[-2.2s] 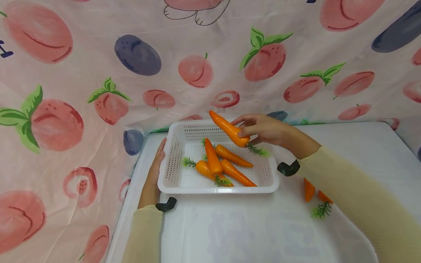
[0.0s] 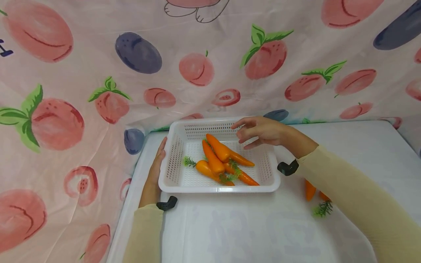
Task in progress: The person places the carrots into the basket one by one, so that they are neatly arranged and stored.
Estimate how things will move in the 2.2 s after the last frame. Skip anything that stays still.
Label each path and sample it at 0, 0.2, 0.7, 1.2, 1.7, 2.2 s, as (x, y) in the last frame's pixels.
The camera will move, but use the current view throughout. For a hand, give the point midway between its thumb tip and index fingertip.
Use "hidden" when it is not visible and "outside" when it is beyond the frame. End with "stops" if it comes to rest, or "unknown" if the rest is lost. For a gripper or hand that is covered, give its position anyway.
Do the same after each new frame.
right hand: (236, 133) (237, 132) (244, 128) (252, 124) (261, 119) (268, 114)

